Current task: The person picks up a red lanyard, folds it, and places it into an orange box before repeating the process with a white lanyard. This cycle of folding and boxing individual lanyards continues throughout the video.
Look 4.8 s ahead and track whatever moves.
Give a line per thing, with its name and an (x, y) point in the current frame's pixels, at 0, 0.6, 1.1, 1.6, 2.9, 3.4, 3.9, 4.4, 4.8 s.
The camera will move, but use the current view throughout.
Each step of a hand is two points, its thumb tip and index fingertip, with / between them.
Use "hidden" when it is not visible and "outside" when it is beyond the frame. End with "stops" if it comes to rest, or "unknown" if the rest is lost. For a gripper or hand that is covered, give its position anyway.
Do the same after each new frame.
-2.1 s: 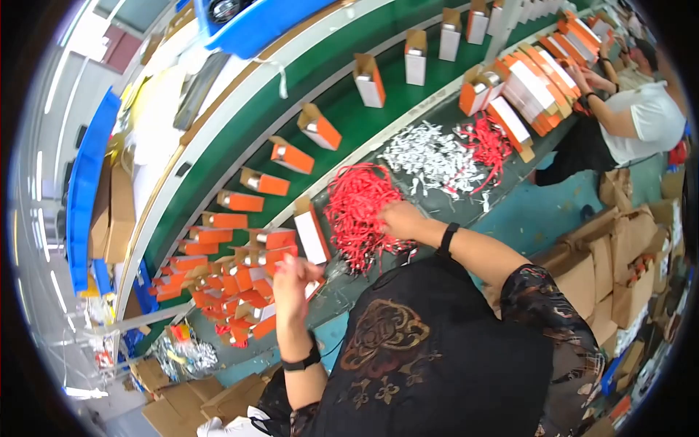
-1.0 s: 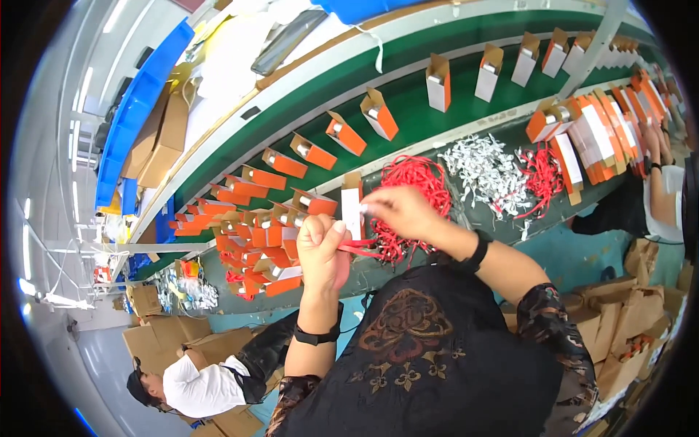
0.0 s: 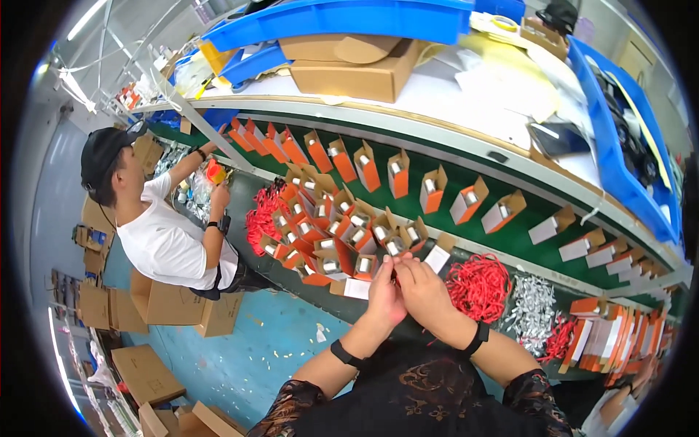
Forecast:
red lanyard: hidden hidden hidden hidden (503, 304) (488, 332) (438, 359) (441, 342) (429, 285)
white lanyard: hidden hidden hidden hidden hidden hidden hidden (512, 306) (462, 279)
left hand: (383, 259)/(397, 256) (277, 118)/(283, 113) (276, 130)/(283, 124) (235, 136)/(244, 137) (485, 289)/(493, 292) (490, 350)/(493, 347) (454, 324)/(440, 337) (440, 343)/(431, 341) (407, 272)/(431, 280)
right hand: (405, 281)/(399, 265) (437, 284)/(437, 275) (475, 288)/(477, 280) (480, 318)/(482, 316) (544, 327)/(546, 316) (576, 311)/(567, 301) (487, 319)/(487, 317) (510, 311)/(512, 308) (436, 309)/(438, 302)

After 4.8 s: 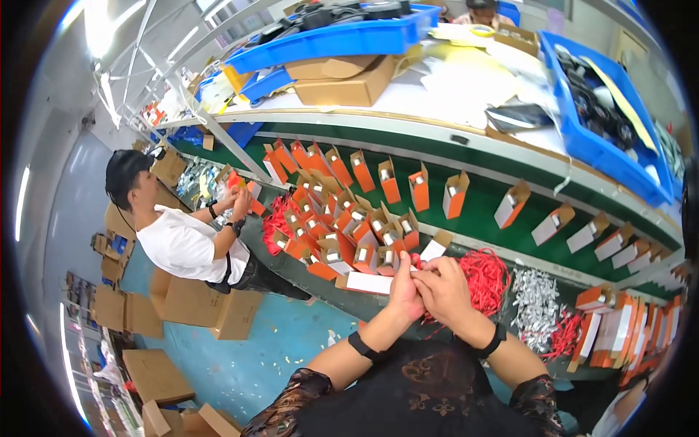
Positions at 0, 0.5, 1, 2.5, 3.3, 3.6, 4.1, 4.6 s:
red lanyard: (416, 262) (373, 251) (309, 185) hidden hidden hidden hidden hidden
white lanyard: (458, 269) (374, 222) (296, 178) hidden hidden hidden hidden hidden
red lanyard: hidden hidden hidden hidden (467, 255) (480, 238) (503, 292) (412, 326)
left hand: (397, 251)/(420, 260) (370, 239)/(372, 237) (291, 164)/(290, 167) (232, 164)/(245, 162) (469, 267)/(470, 261) (451, 253)/(455, 247) (468, 287)/(482, 296) (416, 310)/(408, 325)
right hand: (422, 284)/(425, 278) (375, 244)/(376, 244) (338, 220)/(336, 209) (439, 304)/(447, 302) (468, 272)/(470, 267) (499, 270)/(502, 262) (549, 277)/(538, 275) (515, 303)/(515, 300)

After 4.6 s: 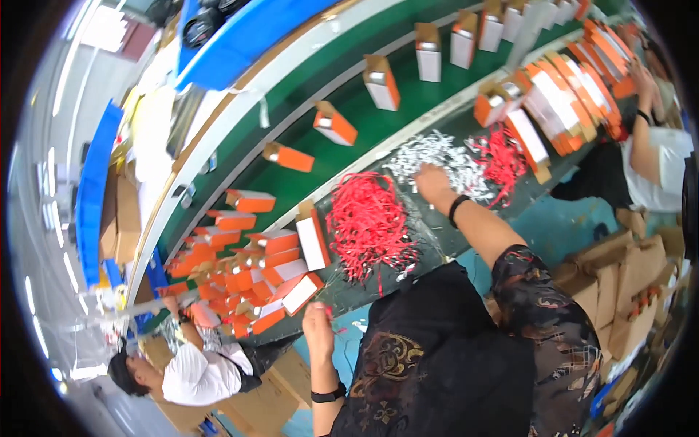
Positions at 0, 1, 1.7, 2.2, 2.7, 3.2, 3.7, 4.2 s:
red lanyard: (330, 316) (241, 299) (198, 308) (175, 271) hidden hidden hidden hidden
left hand: (318, 304)/(328, 316) (226, 291)/(229, 281) (194, 300)/(193, 289) (169, 282)/(169, 273) (164, 281)/(162, 276) (159, 360)/(162, 361) (263, 339)/(266, 336) (279, 269)/(279, 242)
right hand: (422, 183)/(421, 180) (244, 305)/(233, 296) (197, 312)/(186, 306) (251, 265)/(240, 254) (299, 245)/(296, 229) (363, 249)/(366, 241) (320, 248)/(324, 251) (225, 314)/(231, 316)

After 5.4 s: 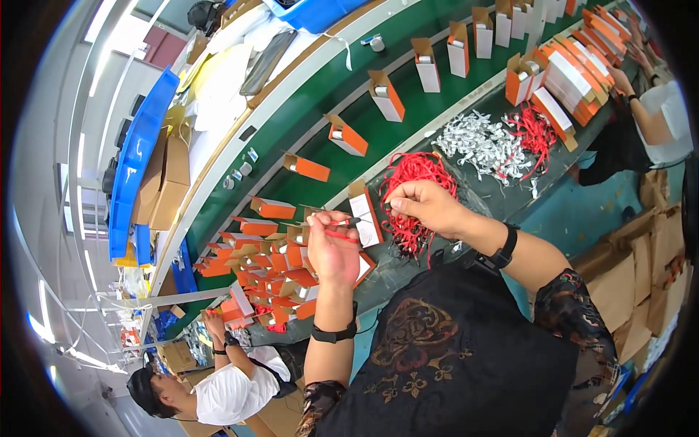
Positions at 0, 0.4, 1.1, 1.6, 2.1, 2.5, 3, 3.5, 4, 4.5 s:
red lanyard: (341, 232) (346, 226) (372, 219) (343, 294) (327, 264) (332, 259) (286, 288) (253, 282) (206, 280) (221, 255)
white lanyard: hidden hidden hidden hidden (472, 155) (338, 243) (288, 287) hidden hidden hidden
left hand: (309, 218)/(325, 222) (361, 224)/(343, 218) (374, 246)/(361, 244) (323, 273)/(319, 285) (305, 275)/(287, 278) (284, 261)/(277, 259) (278, 280)/(281, 264) (256, 276)/(254, 262) (186, 284)/(195, 284) (202, 264)/(206, 254)
right hand: (392, 203)/(387, 207) (397, 207)/(392, 209) (410, 220)/(409, 215) (477, 176)/(482, 173) (471, 144)/(470, 148) (339, 230)/(336, 236) (280, 298)/(279, 292) (252, 284)/(245, 278) (264, 258)/(250, 251) (336, 209)/(325, 201)

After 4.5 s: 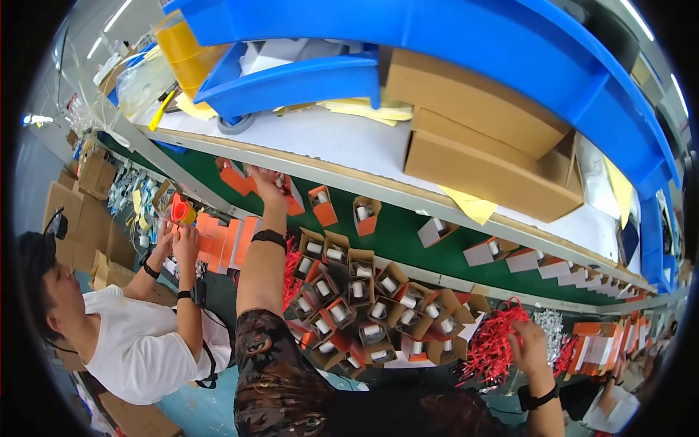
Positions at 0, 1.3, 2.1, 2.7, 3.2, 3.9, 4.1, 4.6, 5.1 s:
red lanyard: hidden hidden hidden (559, 364) (571, 371) (534, 386) (518, 388) (480, 391) (496, 375)
left hand: (248, 168)/(259, 158) (205, 158)/(205, 153) outside/(406, 429) (530, 378)/(533, 362) (572, 359)/(576, 350) (531, 367)/(536, 359) (531, 360)/(534, 359) (485, 368)/(487, 375) (494, 358)/(499, 352)
right hand: (511, 338)/(514, 325) (520, 354)/(522, 351) (503, 330)/(501, 326) (568, 362)/(564, 355) (577, 382)/(581, 364) (545, 389)/(542, 390) (526, 382)/(529, 381) (517, 345)/(523, 341) (517, 378)/(521, 372)

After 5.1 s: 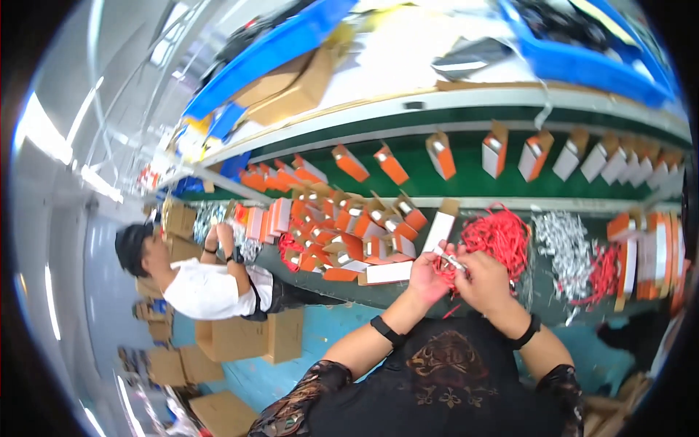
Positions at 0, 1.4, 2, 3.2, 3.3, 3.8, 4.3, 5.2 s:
red lanyard: hidden hidden hidden hidden (516, 250) (495, 221) (495, 259) hidden
left hand: (431, 251)/(439, 244) (264, 167)/(276, 158) (231, 186)/(237, 185) (408, 296)/(409, 296) (408, 290)/(408, 290) (482, 243)/(485, 220) (501, 232)/(505, 245) (468, 263)/(466, 257)
right hand: (460, 272)/(461, 263) (488, 278)/(492, 272) (478, 291)/(482, 284) (513, 253)/(518, 251) (516, 252)/(521, 251) (488, 232)/(496, 230) (479, 297)/(481, 276) (460, 274)/(477, 266)

